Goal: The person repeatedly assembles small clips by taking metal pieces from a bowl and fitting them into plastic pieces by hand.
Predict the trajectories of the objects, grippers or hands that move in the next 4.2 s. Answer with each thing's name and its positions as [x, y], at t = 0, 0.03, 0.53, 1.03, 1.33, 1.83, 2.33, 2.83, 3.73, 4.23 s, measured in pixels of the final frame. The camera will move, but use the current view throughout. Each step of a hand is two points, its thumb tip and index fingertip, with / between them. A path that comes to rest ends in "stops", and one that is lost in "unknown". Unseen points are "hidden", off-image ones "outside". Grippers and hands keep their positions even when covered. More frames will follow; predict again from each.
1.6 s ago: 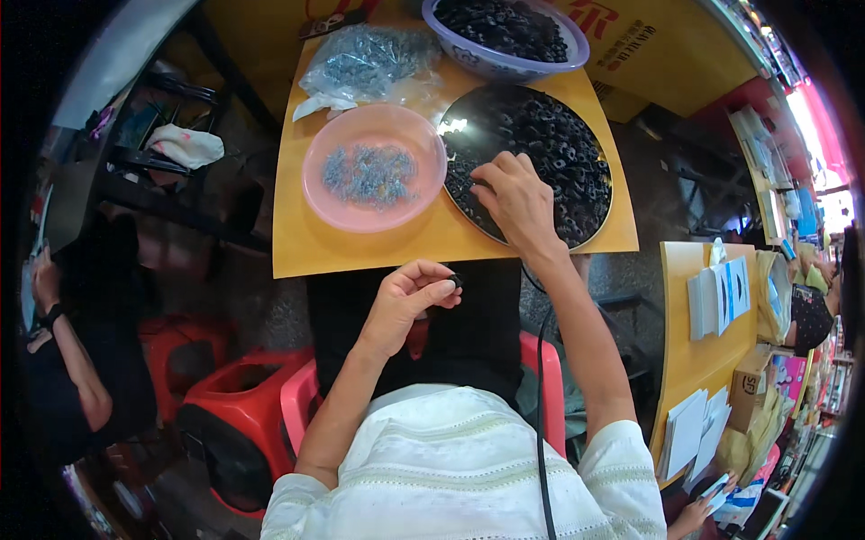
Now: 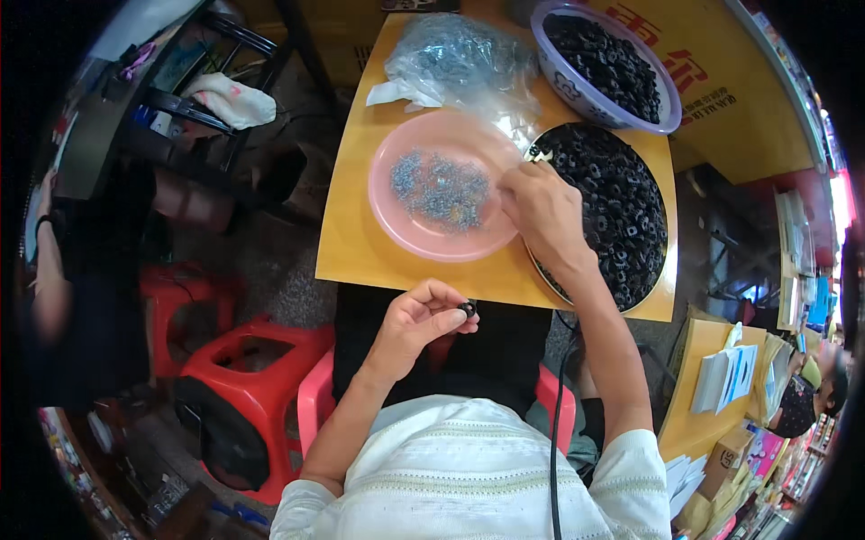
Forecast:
black plastic clip housing: [468, 309] [467, 309] [436, 274] [455, 296] [462, 303] [473, 313] [472, 310] [434, 280] [397, 282] [402, 287]
small metal spring: hidden hidden [452, 272] [463, 291] [468, 300] [475, 314] [474, 310] [437, 280] hidden hidden
black plastic clip insert: hidden hidden hidden hidden hidden hidden [543, 216] [469, 265] [405, 271] [411, 282]
left hand: [456, 313]/[460, 302] [456, 313]/[460, 301] [427, 284]/[428, 261] [446, 304]/[449, 284] [455, 308]/[464, 290] [464, 319]/[475, 303] [465, 322]/[473, 307] [424, 290]/[433, 269] [401, 299]/[399, 268] [401, 303]/[401, 274]
right hand: [510, 197]/[508, 188] [513, 194]/[509, 185] [475, 272]/[463, 261] [478, 303]/[464, 280] [481, 333]/[467, 288] [542, 211]/[542, 202] [550, 227]/[553, 216] [478, 271]/[468, 245] [414, 272]/[405, 255] [420, 283]/[414, 267]

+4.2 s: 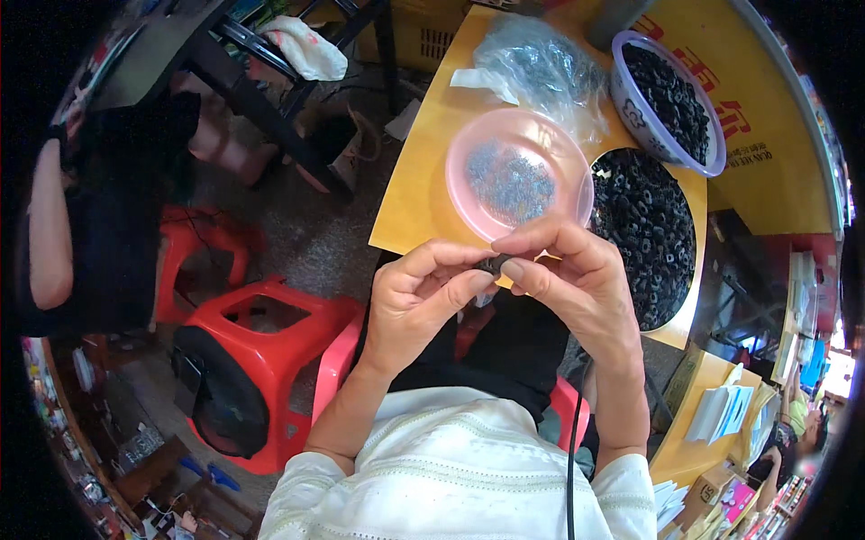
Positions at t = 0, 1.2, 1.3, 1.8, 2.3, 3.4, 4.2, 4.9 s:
black plastic clip housing: [488, 266] [564, 269] [560, 266] [555, 257] [556, 260] [567, 257] hidden hidden
black plastic clip insert: [501, 262] [575, 264] [569, 263] [567, 260] [565, 258] hidden hidden hidden
left hand: [481, 281]/[486, 253] [556, 277]/[563, 265] [554, 277]/[561, 267] [551, 272]/[558, 255] [550, 272]/[556, 252] [560, 261]/[563, 254] [538, 313]/[542, 309] [495, 285]/[505, 289]
right hand: [513, 264]/[505, 248] [584, 269]/[573, 263] [576, 267]/[570, 260] [566, 260]/[565, 250] [577, 265]/[575, 252] [561, 280]/[578, 252] [540, 325]/[547, 304] [694, 137]/[698, 132]

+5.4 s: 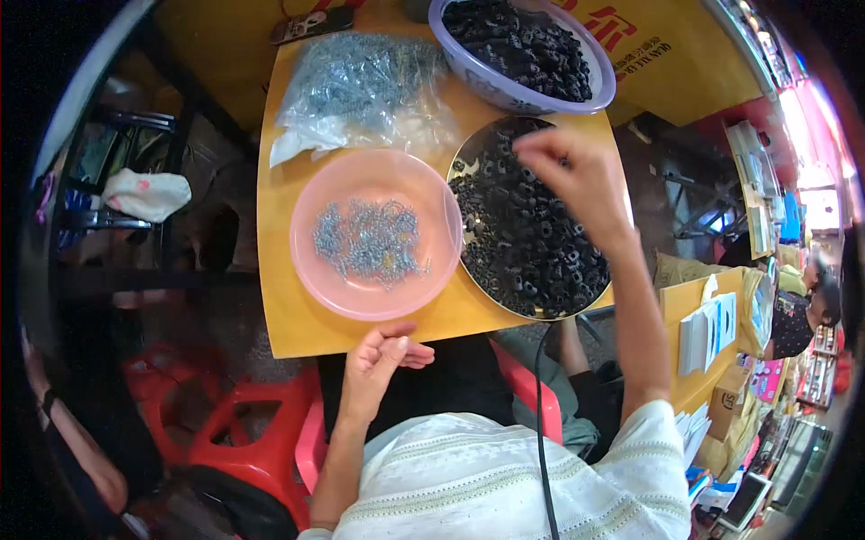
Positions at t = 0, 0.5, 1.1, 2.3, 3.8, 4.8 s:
black plastic clip housing: hidden hidden hidden [454, 315] [243, 244] [385, 341]
small metal spring: hidden hidden hidden hidden [382, 222] [391, 335]
left hand: [402, 337]/[412, 325] [411, 348]/[420, 335] [428, 361]/[438, 349] [430, 347]/[423, 306] [232, 261]/[238, 245] [380, 357]/[378, 332]
right hand: [530, 159]/[527, 148] [481, 264]/[477, 246] [485, 254]/[486, 243] [464, 323]/[463, 305] [397, 223]/[393, 218] [409, 336]/[404, 327]

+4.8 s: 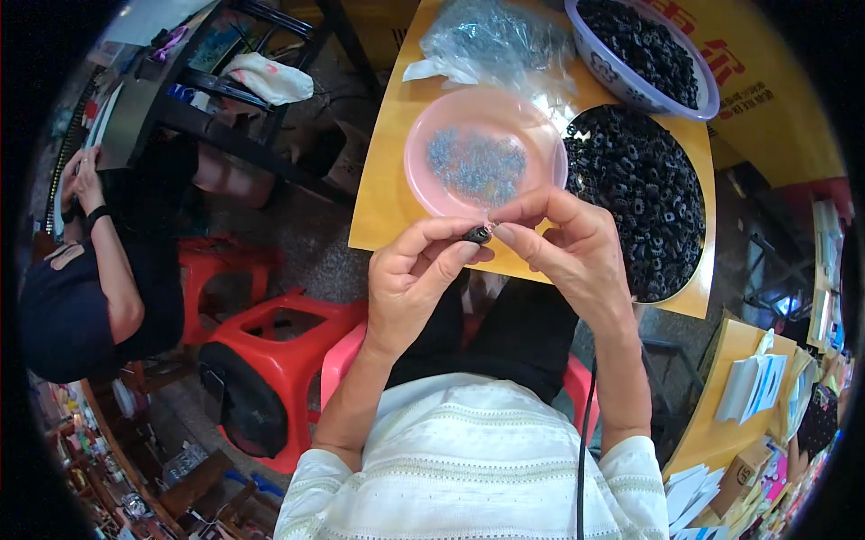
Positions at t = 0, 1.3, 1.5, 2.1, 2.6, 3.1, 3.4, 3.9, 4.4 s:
black plastic clip housing: [477, 235] [496, 296] [498, 297] [523, 286] [531, 293] [530, 268] [537, 266] [541, 276] hidden
small metal spring: [488, 224] [498, 296] [501, 296] [526, 286] hidden hidden hidden hidden hidden
black plastic clip insert: hidden hidden hidden [583, 265] [545, 291] [540, 262] [543, 259] [543, 270] hidden
left hand: [466, 250]/[473, 224] [490, 302]/[499, 288] [491, 303]/[501, 288] [511, 300]/[524, 272] [520, 305]/[529, 280] [525, 274]/[533, 259] [528, 271]/[535, 266] [521, 261]/[533, 267] [505, 272]/[516, 272]
right hand: [505, 229]/[501, 222] [580, 192]/[587, 185] [591, 195]/[592, 188] [587, 271]/[588, 251] [557, 295]/[552, 280] [542, 271]/[542, 250] [537, 289]/[547, 250] [541, 294]/[555, 264] [690, 61]/[702, 54]

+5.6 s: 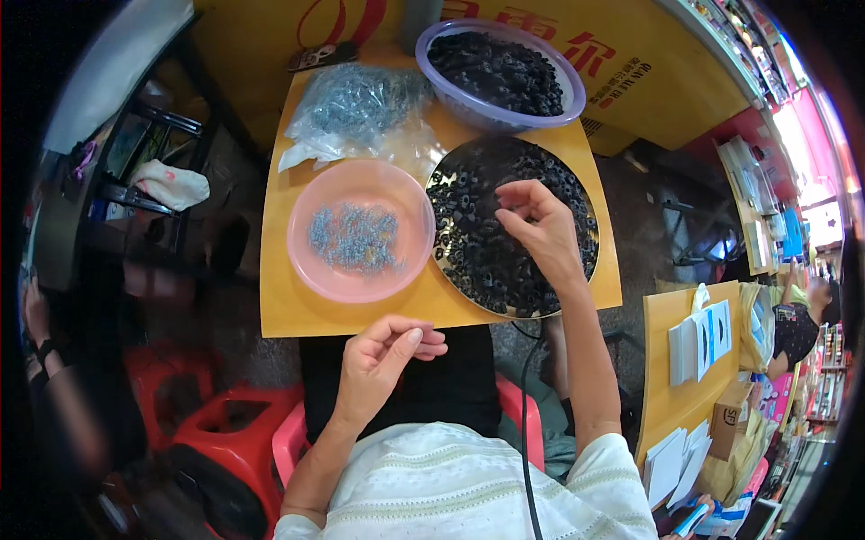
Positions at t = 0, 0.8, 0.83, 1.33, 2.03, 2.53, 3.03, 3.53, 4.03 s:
black plastic clip housing: hidden [403, 334] [401, 335] [375, 321] [340, 306] [339, 270] [334, 252] stops
small metal spring: hidden hidden hidden [395, 219] [364, 258] [367, 243] [370, 233] [371, 239] [365, 246]
left hand: [412, 334]/[427, 326] [400, 346]/[396, 327] [401, 347]/[397, 328] [374, 332]/[371, 317] [336, 316]/[336, 295] [341, 282]/[331, 252] [360, 265]/[351, 238] [364, 266]/[354, 244] [357, 264]/[350, 248]
right hand: [498, 217]/[499, 197] [407, 212]/[403, 203] [405, 212]/[401, 204] [408, 219]/[411, 212] [377, 261]/[374, 252] [382, 246]/[376, 239] [386, 231]/[384, 239] [383, 235]/[383, 244] [373, 240]/[379, 254]

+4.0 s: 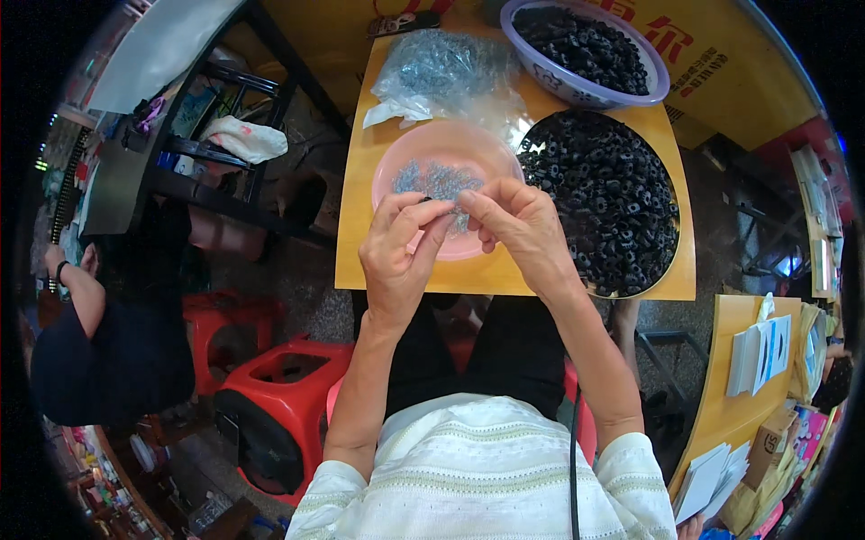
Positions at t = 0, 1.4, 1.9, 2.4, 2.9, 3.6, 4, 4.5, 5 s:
black plastic clip housing: [426, 201] [418, 223] [444, 247] [464, 260] [484, 266] [498, 287] [506, 298] [496, 275] [486, 273]
small metal spring: [457, 204] [455, 215] [459, 237] [475, 254] [486, 266] [501, 287] [508, 298] [498, 274] [488, 273]
black plastic clip insert: hidden hidden hidden hidden hidden hidden [544, 179] [555, 220] [514, 268]
left hand: [446, 221]/[442, 204] [421, 232]/[395, 182] [449, 259]/[412, 197] [469, 274]/[446, 220] [482, 279]/[484, 253] [497, 299]/[501, 277] [501, 310]/[508, 288] [490, 286]/[495, 260] [481, 286]/[484, 260]
right hand: [466, 198]/[470, 213] [467, 217]/[461, 217] [476, 250]/[476, 232] [493, 285]/[482, 245] [546, 176]/[550, 168] [545, 186]/[550, 170] [551, 188]/[549, 169] [561, 231]/[555, 205] [527, 271]/[510, 252]

